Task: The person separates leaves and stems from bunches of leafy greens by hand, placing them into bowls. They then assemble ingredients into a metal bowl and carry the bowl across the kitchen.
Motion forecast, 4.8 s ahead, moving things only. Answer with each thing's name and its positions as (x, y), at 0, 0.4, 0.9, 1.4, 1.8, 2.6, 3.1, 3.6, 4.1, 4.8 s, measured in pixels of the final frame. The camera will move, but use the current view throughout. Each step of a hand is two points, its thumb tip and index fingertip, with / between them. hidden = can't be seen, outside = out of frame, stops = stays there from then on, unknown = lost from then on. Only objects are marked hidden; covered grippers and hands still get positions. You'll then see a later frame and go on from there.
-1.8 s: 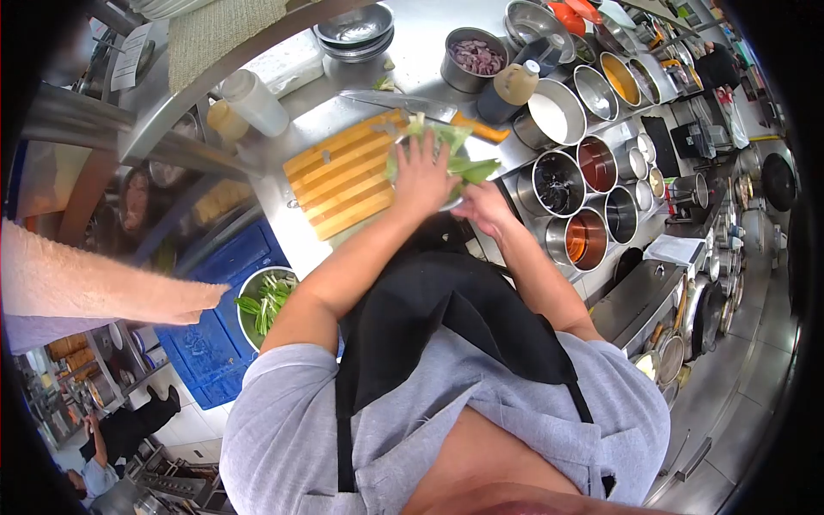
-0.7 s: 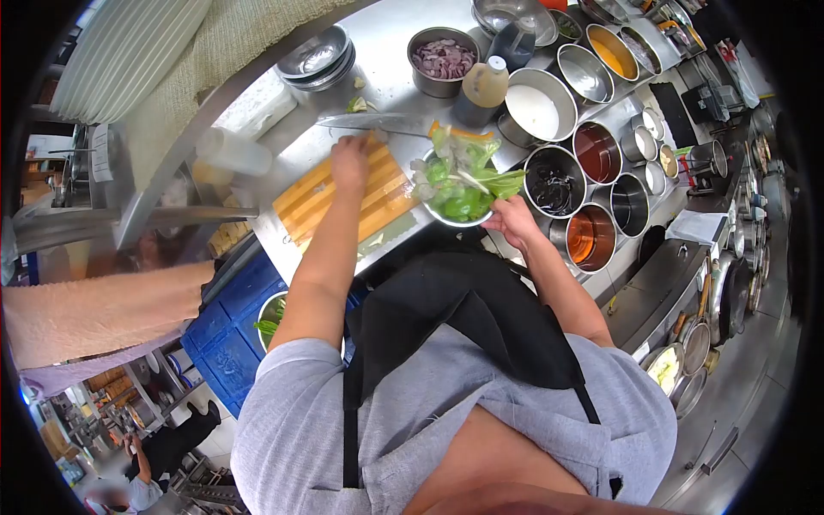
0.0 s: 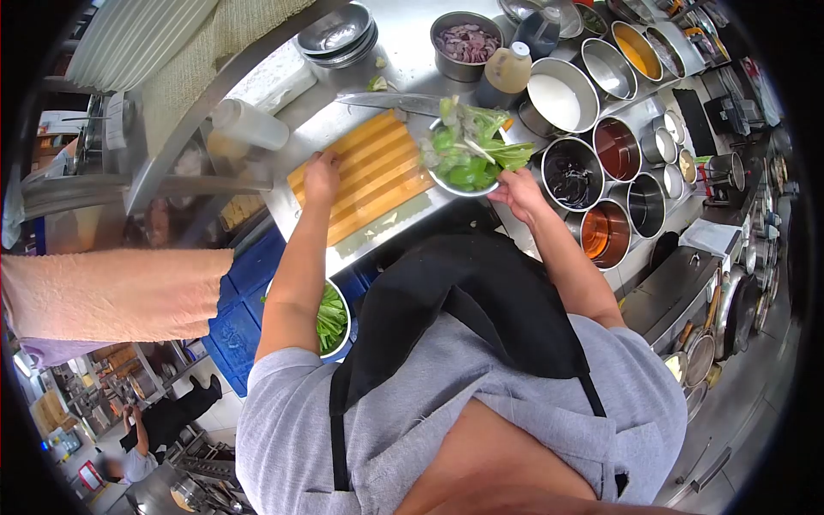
left hand: (338, 162)/(336, 158) (452, 128)/(453, 120) (410, 116)/(405, 96) (379, 107)/(376, 103) (385, 115)/(382, 108) (442, 90)/(446, 85) (424, 101)/(429, 94) (410, 124)/(410, 121) (442, 112)/(440, 108) (399, 77)/(393, 59)

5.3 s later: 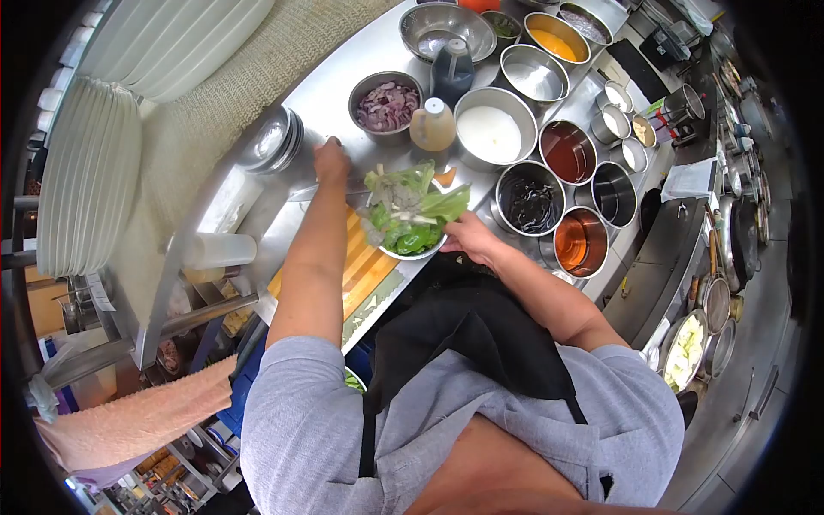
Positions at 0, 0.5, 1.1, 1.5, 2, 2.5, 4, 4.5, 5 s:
metal bowl of leafy green trimmings: (409, 220) (411, 220) (409, 226) (400, 224) (397, 218) (424, 245) (464, 346) (660, 332) (705, 303)
left hand: (338, 155)/(338, 145) (339, 160)/(334, 153) (406, 213)/(414, 195) (306, 309)/(299, 299) (344, 357)/(331, 349) (345, 358)/(344, 352) (476, 369)/(483, 363) (685, 358)/(690, 353) (725, 298)/(727, 294)
right hand: (443, 227)/(436, 222) (443, 229)/(435, 222) (437, 233)/(431, 228) (433, 234)/(429, 231) (430, 225)/(429, 227) (457, 250)/(449, 247) (486, 355)/(480, 345) (663, 349)/(661, 338) (704, 324)/(704, 315)

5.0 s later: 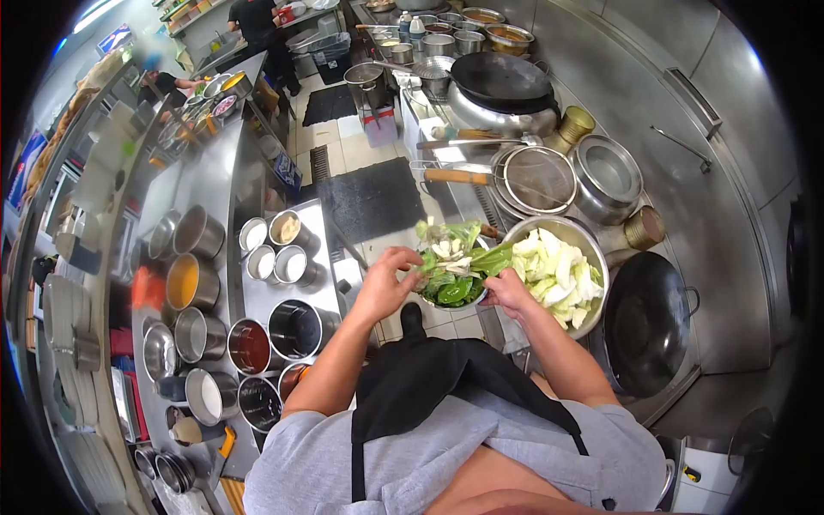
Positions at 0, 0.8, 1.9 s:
metal bowl of leafy green trimmings: (453, 270) (381, 96) (312, 48)
left hand: (417, 274)/(418, 263) (319, 91)/(323, 93) (299, 52)/(300, 57)
right hand: (482, 282)/(474, 274) (399, 94)/(395, 95) (320, 46)/(320, 47)

